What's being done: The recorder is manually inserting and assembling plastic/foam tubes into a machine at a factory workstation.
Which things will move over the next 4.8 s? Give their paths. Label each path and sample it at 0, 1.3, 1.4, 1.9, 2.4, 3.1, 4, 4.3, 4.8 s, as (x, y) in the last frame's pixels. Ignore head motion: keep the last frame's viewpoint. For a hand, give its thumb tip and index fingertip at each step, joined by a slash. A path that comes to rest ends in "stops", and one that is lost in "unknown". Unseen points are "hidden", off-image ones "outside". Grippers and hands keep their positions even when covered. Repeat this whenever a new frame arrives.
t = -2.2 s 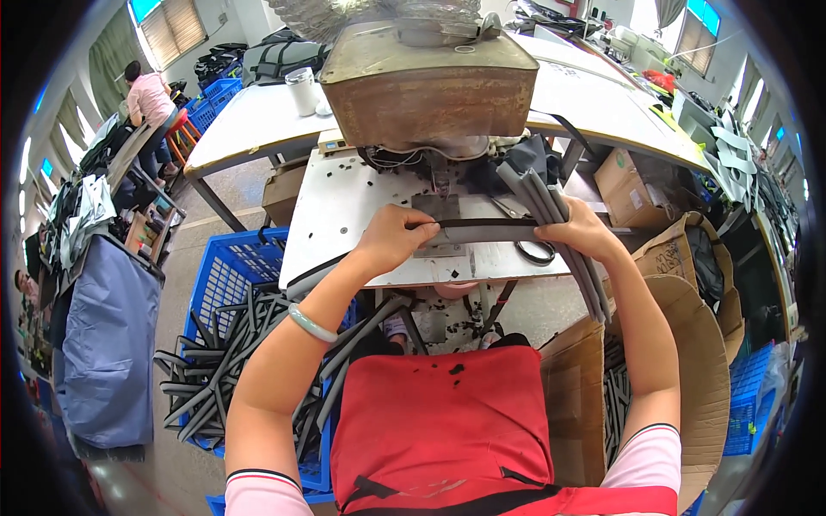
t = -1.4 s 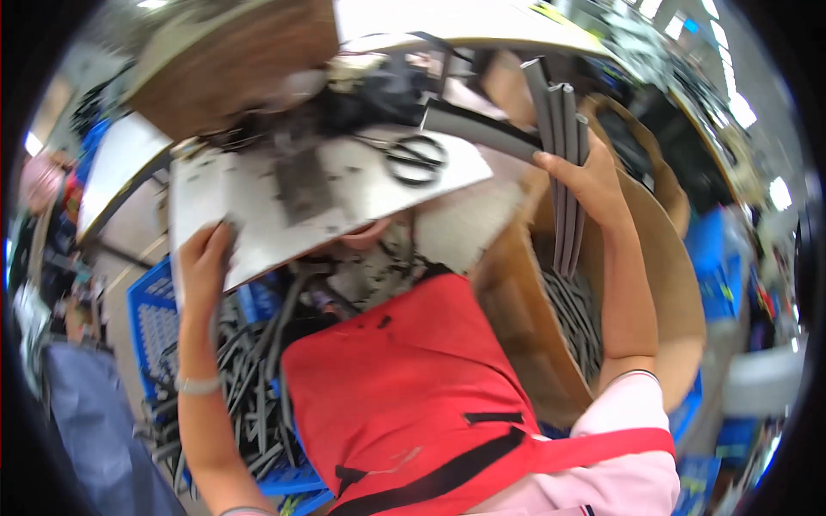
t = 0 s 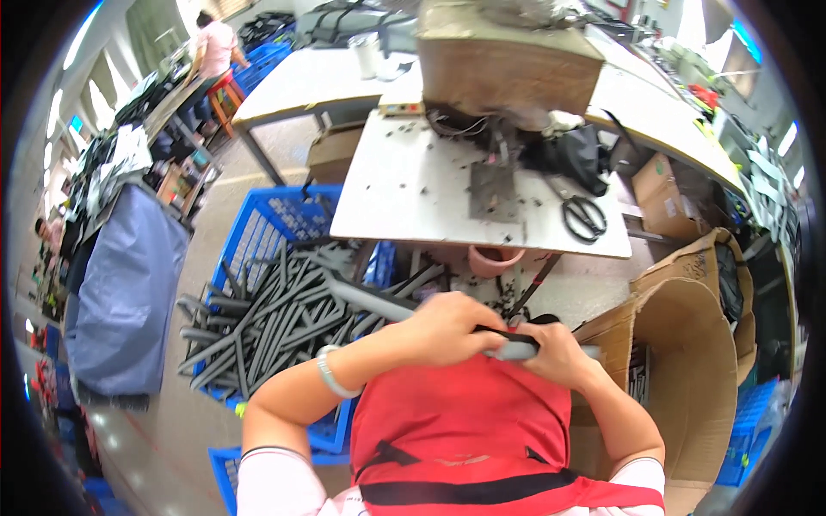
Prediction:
long chain of gray tubes with black edging: (432, 322) (477, 272) (502, 273) (480, 226) (486, 192) (478, 185) (460, 283) (455, 271) (483, 231)
bundle of gray tubes: hidden (499, 272) (530, 281) (581, 239) (579, 205) (571, 203) (530, 267) (590, 254) (609, 239)
left hand: (499, 341)/(497, 336) (521, 228)/(508, 226) (533, 232)/(521, 245) (482, 216)/(476, 220) (485, 185)/(480, 187) (483, 176)/(480, 177) (524, 239)/(521, 241) (471, 268)/(476, 259) (482, 235)/(483, 236)
right hand: (520, 357)/(518, 338) (443, 312)/(435, 300) (466, 322)/(466, 310) (536, 249)/(537, 225) (541, 208)/(541, 190) (537, 203)/(545, 175) (461, 299)/(456, 289) (547, 268)/(551, 244) (570, 247)/(570, 216)

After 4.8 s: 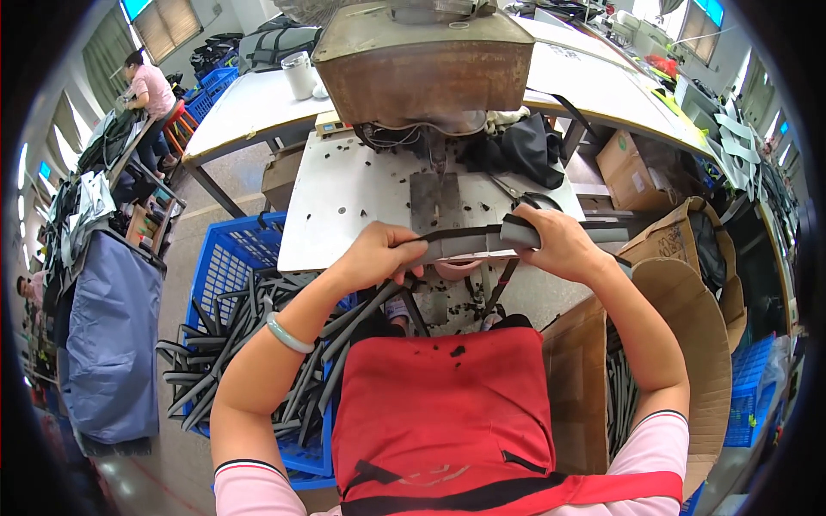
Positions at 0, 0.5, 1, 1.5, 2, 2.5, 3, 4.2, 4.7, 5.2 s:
long chain of gray tubes with black edging: (426, 249) (428, 202) (385, 204) (378, 326) (414, 273) (428, 206) (388, 205) (421, 211) (419, 187) (410, 323)
bundle of gray tubes: (565, 237) (552, 204) (534, 187) (521, 289) (543, 248) (549, 199) (546, 183) (563, 217) (557, 192) (473, 311)
left hand: (424, 254)/(427, 253) (426, 198)/(425, 201) (414, 182)/(418, 186) (411, 287)/(412, 279) (417, 274)/(424, 275) (431, 200)/(430, 205) (416, 180)/(419, 186) (421, 206)/(417, 210) (418, 181)/(417, 186) (470, 257)/(464, 259)
right hand: (523, 252)/(519, 218) (514, 217)/(516, 190) (520, 202)/(519, 171) (470, 301)/(460, 291) (528, 268)/(532, 239) (533, 219)/(536, 191) (539, 213)/(543, 180) (550, 230)/(548, 202) (545, 208)/(544, 182) (434, 330)/(424, 321)

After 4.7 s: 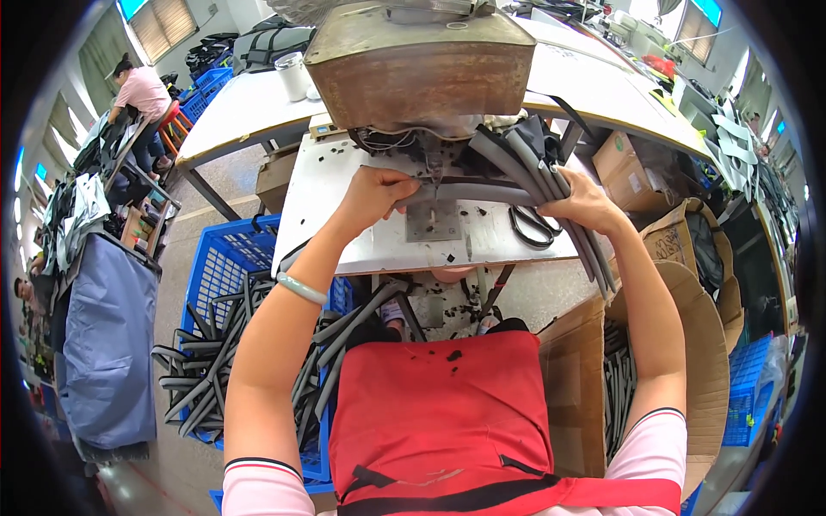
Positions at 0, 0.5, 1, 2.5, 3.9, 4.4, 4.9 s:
long chain of gray tubes with black edging: (417, 191) (407, 329) (411, 276) (381, 198) (449, 364) (432, 348) (426, 212)
bundle of gray tubes: (558, 197) (472, 318) (564, 262) (561, 206) hidden hidden hidden
left hand: (416, 185)/(415, 190) (468, 264)/(462, 265) (415, 277)/(414, 281) (397, 183)/(402, 191) (393, 380)/(396, 377) (442, 348)/(449, 341) (430, 209)/(425, 208)
right hand: (545, 213)/(544, 186) (432, 337)/(421, 328) (555, 280)/(554, 240) (556, 227)/(553, 206) (474, 362)/(465, 363) (464, 361)/(458, 335) (476, 222)/(480, 207)

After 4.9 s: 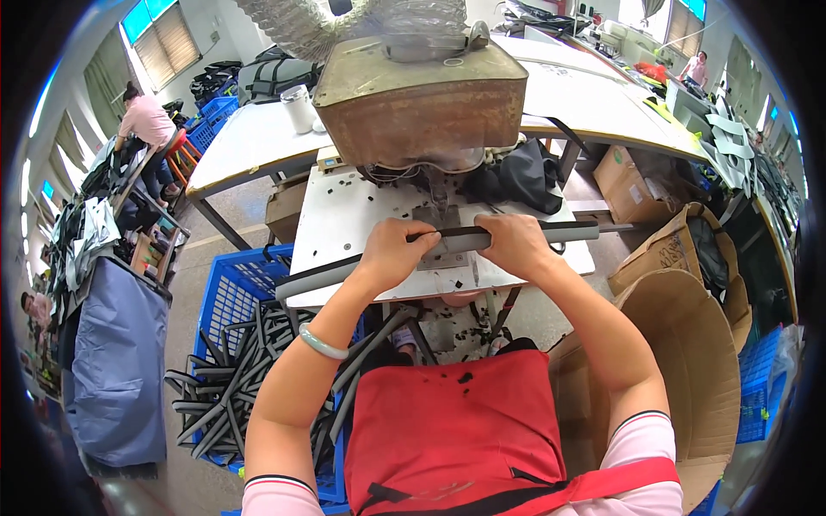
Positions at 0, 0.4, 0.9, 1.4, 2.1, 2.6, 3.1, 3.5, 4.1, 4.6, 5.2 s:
long chain of gray tubes with black edging: (432, 241) (436, 228) (414, 346) (422, 295) (427, 234) (371, 226) (408, 351) (436, 285) (436, 236) (401, 227) (406, 324)
bundle of gray tubes: hidden hidden (458, 335) (550, 278) (544, 232) (542, 224) (495, 339) (549, 287) (532, 233) (525, 214) (526, 299)
left hand: (436, 238)/(432, 237) (434, 222)/(433, 225) (479, 286)/(472, 286) (425, 290)/(423, 290) (425, 231)/(422, 234) (408, 220)/(404, 227) (440, 313)/(441, 323) (434, 289)/(434, 288) (436, 235)/(433, 237) (425, 215)/(427, 219) (423, 311)/(418, 320)
right hand: (481, 247)/(484, 233) (480, 235)/(477, 215) (399, 372)/(385, 356) (502, 294)/(502, 271) (498, 242)/(501, 221) (505, 238)/(504, 218) (442, 359)/(443, 349) (501, 301)/(505, 265) (496, 248)/(502, 217) (493, 228)/(501, 193) (483, 318)/(480, 298)

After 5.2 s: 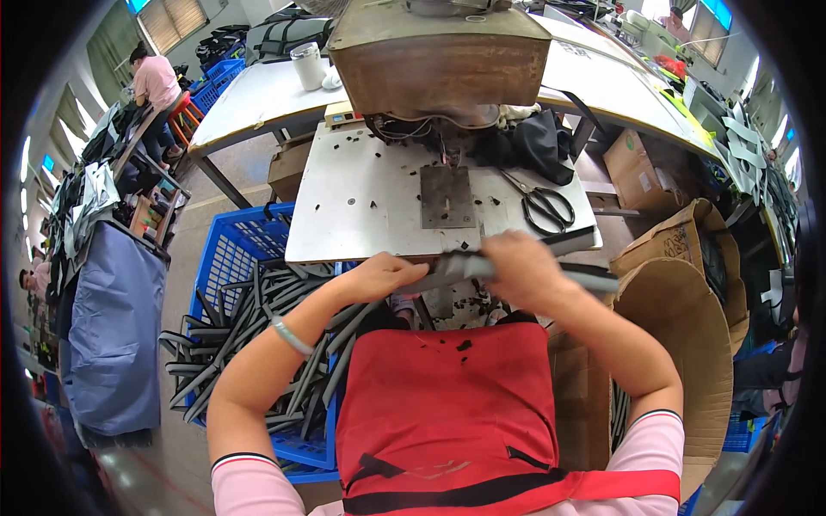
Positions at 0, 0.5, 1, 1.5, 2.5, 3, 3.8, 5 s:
long chain of gray tubes with black edging: (407, 284) (430, 208) (438, 182) (352, 199) (430, 230) (440, 188) (339, 239) (400, 375)
bundle of gray tubes: (532, 267) (558, 204) (560, 186) (556, 176) (563, 228) (569, 200) (668, 352) hidden
left hand: (426, 271)/(419, 281) (437, 201)/(435, 205) (440, 177)/(439, 182) (423, 165)/(424, 169) (431, 227)/(430, 231) (442, 184)/(440, 190) (371, 209)/(366, 207) (466, 400)/(460, 398)
right hand: (487, 283)/(484, 261) (526, 219)/(534, 187) (524, 195)/(531, 162) (536, 194)/(544, 155) (541, 242)/(547, 196) (547, 207)/(543, 178) (680, 354)/(700, 333) (475, 401)/(459, 369)

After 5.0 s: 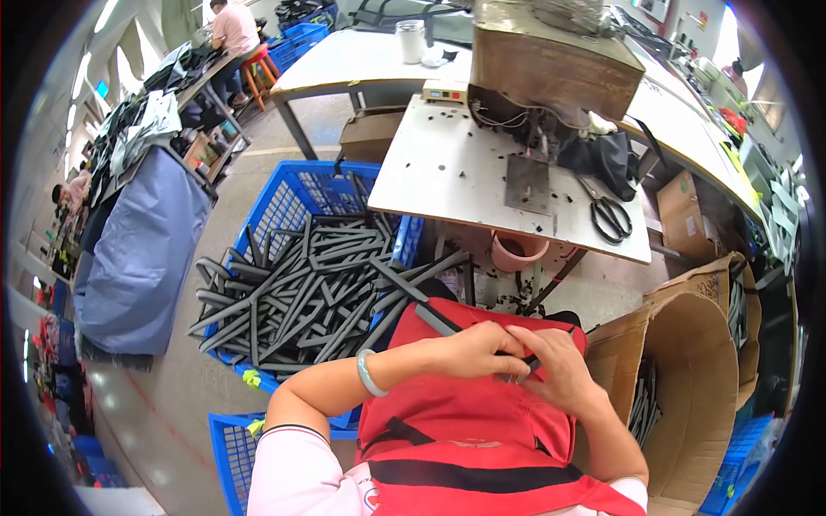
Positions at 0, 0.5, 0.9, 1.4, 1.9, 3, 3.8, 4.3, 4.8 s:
long chain of gray tubes with black edging: (458, 334) (514, 247) (529, 189) (530, 179) (474, 255) (521, 208) (523, 171) (465, 237) (480, 249)
bundle of gray tubes: hidden hidden hidden hidden (542, 252) (613, 225) (611, 196) (568, 245) (607, 234)
left hand: (515, 369)/(508, 368) (525, 242)/(524, 235) (533, 183)/(528, 187) (526, 170)/(522, 175) (540, 209)/(528, 211) (524, 201)/(517, 205) (523, 164)/(517, 167) (527, 185)/(518, 187) (494, 253)/(484, 263)
right hand: (521, 374)/(517, 336) (556, 265)/(566, 250) (561, 209)/(570, 198) (556, 197)/(560, 179) (488, 275)/(477, 258) (559, 230)/(572, 206) (558, 195)/(570, 171) (521, 252)/(521, 238) (563, 244)/(570, 210)

